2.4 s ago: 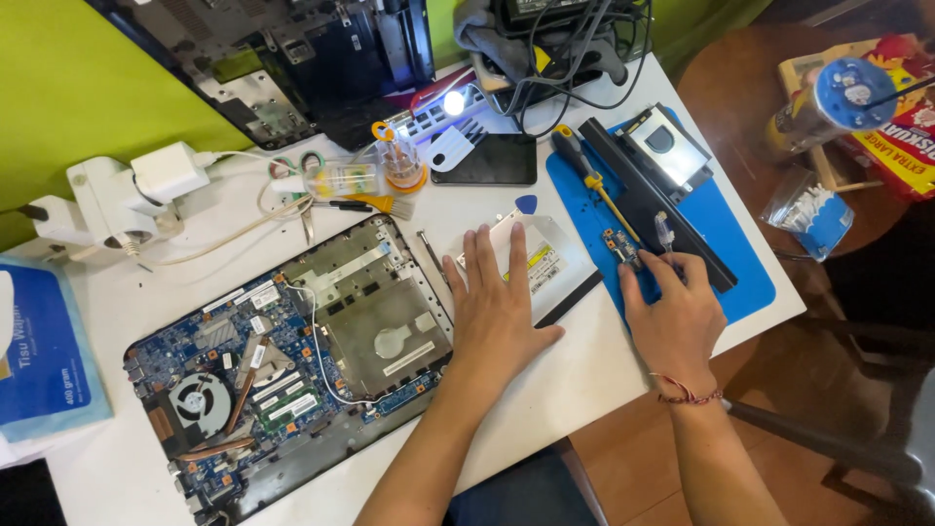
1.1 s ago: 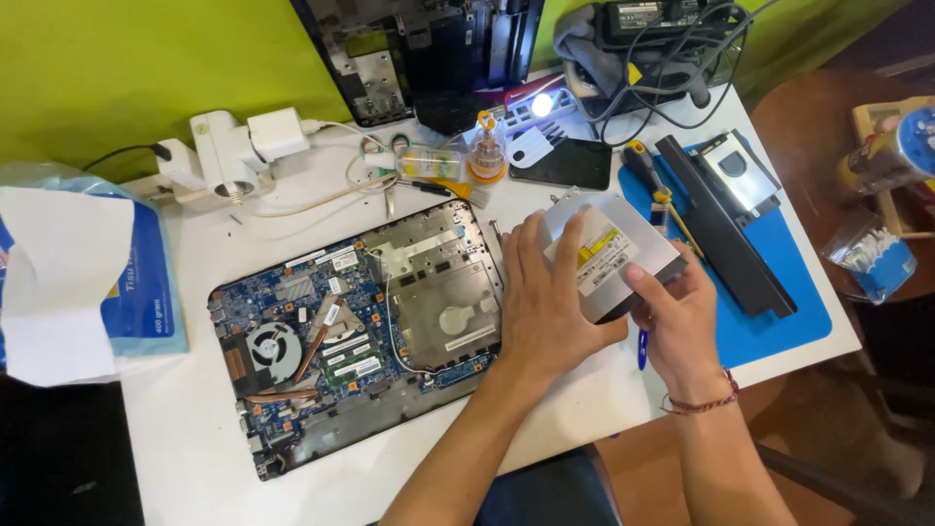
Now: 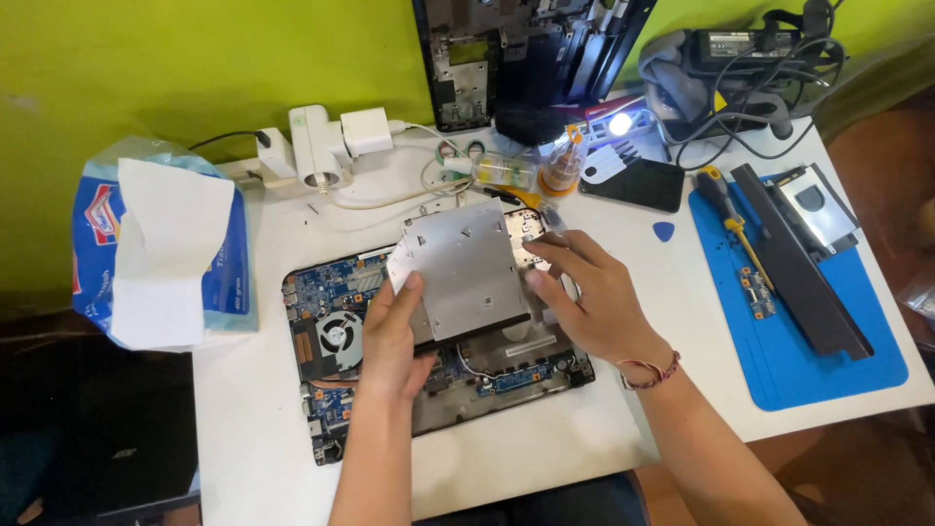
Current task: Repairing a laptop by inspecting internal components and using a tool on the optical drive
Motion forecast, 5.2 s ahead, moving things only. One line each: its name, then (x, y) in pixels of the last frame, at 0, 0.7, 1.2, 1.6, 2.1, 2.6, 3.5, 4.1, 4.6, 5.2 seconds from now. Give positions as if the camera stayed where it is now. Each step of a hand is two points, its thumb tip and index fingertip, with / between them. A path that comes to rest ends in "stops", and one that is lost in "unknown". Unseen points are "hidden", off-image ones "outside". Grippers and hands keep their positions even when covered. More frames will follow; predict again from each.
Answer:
silver optical drive: (462, 272) (472, 277) (502, 284) (494, 314) (476, 281) (582, 301) (592, 322) (521, 292) (537, 301) (518, 270)
opened laptop with exposed motherboard: (435, 339) (435, 339) (435, 339) (435, 339) (435, 339) (435, 339) (431, 351) (400, 384) (380, 373) (374, 376)
blue and white toothbrush: (562, 263) (618, 258) (641, 288) stops
left hand: (409, 277)/(422, 266) (431, 277)/(440, 266) (476, 283)/(478, 270) (427, 307)/(458, 299) (466, 318)/(460, 285) (326, 341)/(323, 321) (315, 420)/(283, 375) (316, 510)/(262, 482) (243, 419)/(217, 380) (243, 431)/(234, 406)
right hand: (533, 266)/(527, 246) (618, 280)/(604, 268) (531, 293)/(525, 262) (527, 334)/(525, 340) (533, 296)/(532, 255) (608, 275)/(587, 287) (618, 300)/(595, 297) (557, 266)/(537, 286) (572, 280)/(536, 283) (557, 259)/(522, 264)

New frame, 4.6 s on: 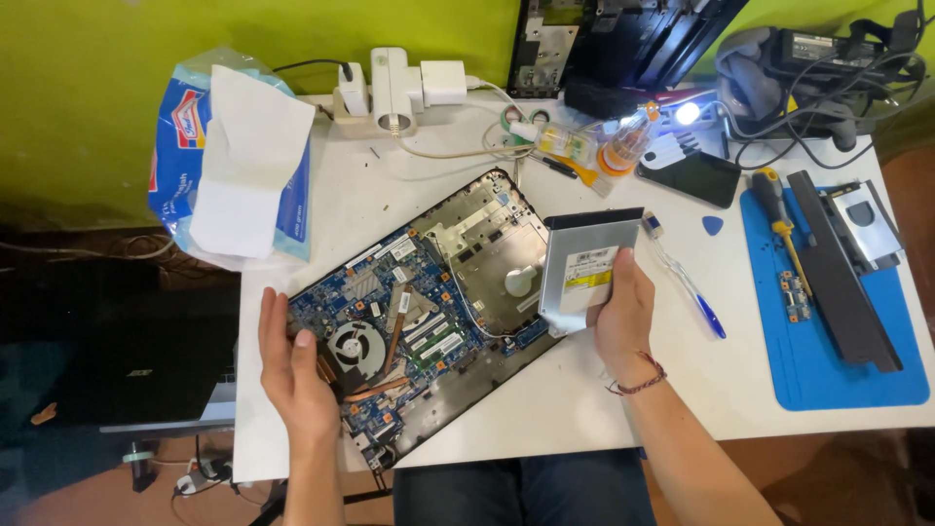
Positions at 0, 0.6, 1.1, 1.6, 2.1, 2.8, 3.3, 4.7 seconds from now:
silver optical drive: (587, 270) (574, 238) (536, 237) (470, 185) (463, 167) (526, 201) (571, 255) (559, 252)
opened laptop with exposed motherboard: (427, 317) (418, 320) (403, 322) (380, 301) stops
left hand: (303, 333)/(278, 296) (298, 347)/(287, 325) (273, 355)/(277, 341) (278, 364)/(279, 357) (274, 369)/(282, 368) (281, 371)/(282, 372) (577, 300)/(531, 254) (593, 308)/(513, 244)
right hand: (628, 252)/(587, 254) (616, 230)/(577, 233) (580, 238)/(544, 233) (514, 184)/(481, 192) (505, 169)/(478, 180) (578, 182)/(559, 208) (611, 246)/(606, 244) (670, 215)/(652, 220)

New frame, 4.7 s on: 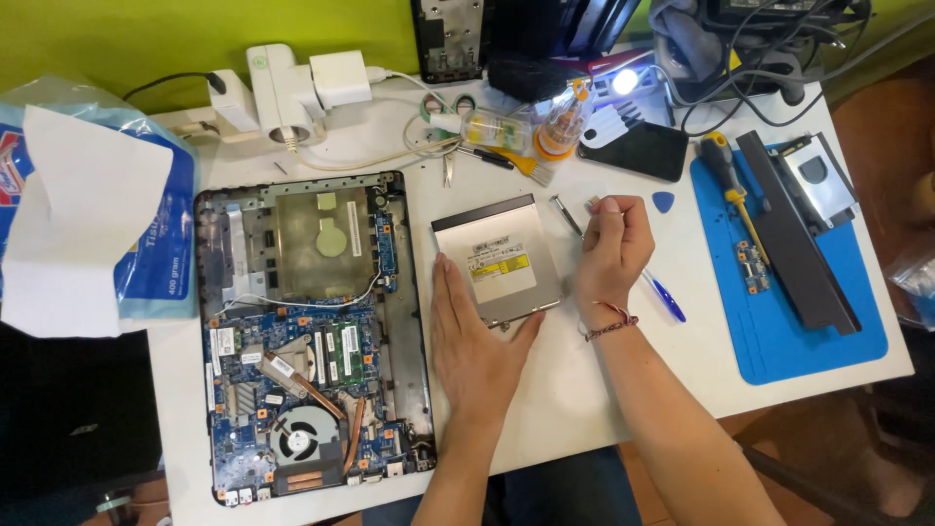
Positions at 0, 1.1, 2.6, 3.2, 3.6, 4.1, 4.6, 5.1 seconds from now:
silver optical drive: (497, 260) (497, 248) stops
small metal precision screwdriver: (567, 216) (567, 216) (572, 163) (559, 168) stops
left hand: (542, 314)/(444, 259) (518, 305)/(431, 264) (534, 297)/(505, 268) (529, 293)/(504, 266) stops
right hand: (612, 204)/(593, 212) (625, 207)/(606, 218) (570, 160)/(580, 157) (553, 167)/(566, 165) (554, 168)/(565, 165) (547, 172)/(557, 173) (550, 175)/(570, 135) (556, 170)/(571, 135)

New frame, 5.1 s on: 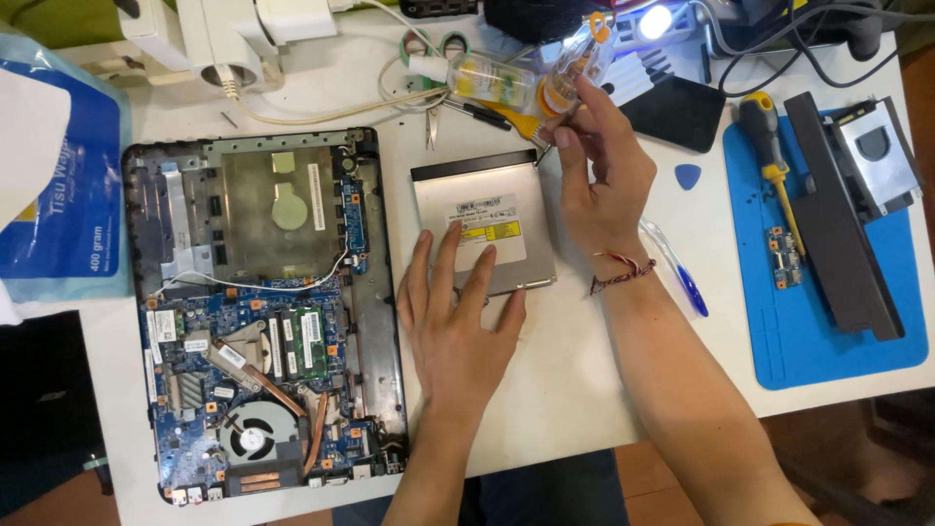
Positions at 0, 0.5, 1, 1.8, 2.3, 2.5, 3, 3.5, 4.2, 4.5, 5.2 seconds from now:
small metal precision screwdriver: (561, 129) (556, 138) (555, 137) (554, 132) (552, 135) (553, 136) (557, 135) (531, 169) (498, 215) (495, 204) (502, 256)
left hand: (515, 285)/(494, 253) (516, 284)/(493, 255) (515, 283)/(495, 253) (517, 284)/(494, 255) (516, 280)/(493, 254) (515, 283)/(495, 253) (515, 282)/(495, 255) (514, 282)/(468, 239) (488, 265)/(483, 268) (477, 266)/(474, 266) (444, 264)/(450, 255)
right hand: (563, 133)/(584, 86) (561, 133)/(571, 102) (558, 131)/(573, 107) (562, 133)/(569, 96) (570, 130)/(571, 99) (567, 130)/(576, 96) (572, 131)/(581, 87) (549, 150)/(560, 112) (503, 193)/(502, 159) (514, 204)/(480, 212) (457, 256)/(450, 260)

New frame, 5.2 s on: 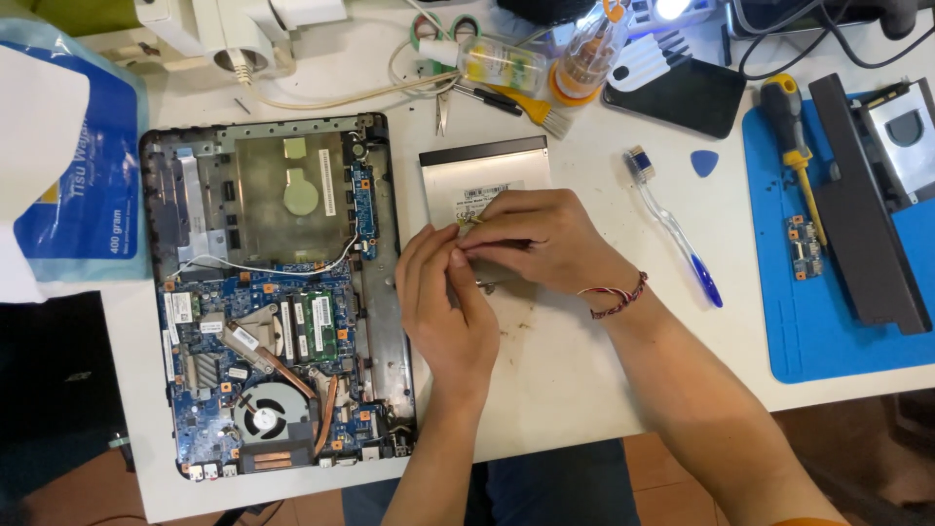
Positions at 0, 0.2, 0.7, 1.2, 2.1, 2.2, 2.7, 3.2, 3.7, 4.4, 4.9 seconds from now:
small metal precision screwdriver: (511, 243) (513, 234) (605, 131) (599, 131) (578, 166) (579, 173) (609, 210) (589, 221) (584, 235) (586, 231) (579, 239)
left hand: (453, 250)/(460, 241) (462, 247)/(462, 231) (464, 254)/(456, 226) (465, 254)/(454, 227) (538, 271)/(463, 208) (530, 260)/(465, 211) (550, 262)/(521, 229) (543, 256)/(526, 233) stops
right hand: (467, 242)/(460, 246) (466, 230)/(463, 227) (585, 142)/(582, 138) (575, 139)/(575, 137) (580, 150)/(612, 118) (581, 155)/(602, 120) (618, 195)/(647, 166) (593, 209)/(624, 185) (570, 231)/(581, 223) (594, 227)/(602, 198) (577, 229)/(583, 221)

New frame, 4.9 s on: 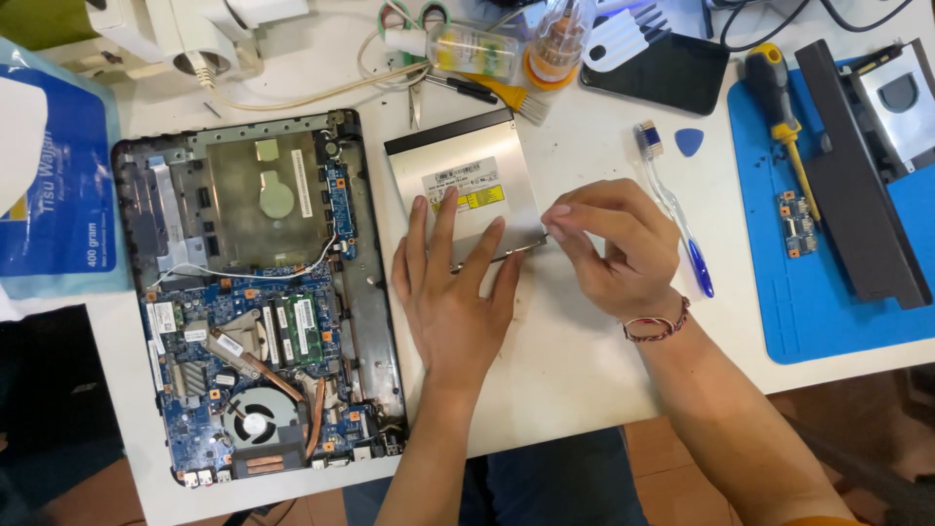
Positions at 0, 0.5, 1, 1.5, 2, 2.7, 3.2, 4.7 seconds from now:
small metal precision screwdriver: (554, 228) (557, 219) (553, 225) (573, 202) (559, 210) (555, 216) (548, 226) (643, 169)
left hand: (519, 249)/(503, 225) (521, 247)/(504, 223) (522, 250)/(502, 224) (524, 248)/(502, 225) (536, 253)/(509, 225) (502, 246)/(497, 250) (511, 253)/(503, 276) (516, 257)/(436, 210)
right hand: (552, 217)/(557, 209) (566, 210)/(561, 191) (557, 214)/(557, 198) (591, 188)/(604, 168) (598, 176)/(619, 164) (535, 229)/(518, 230) (508, 261)/(512, 260) (658, 154)/(645, 118)

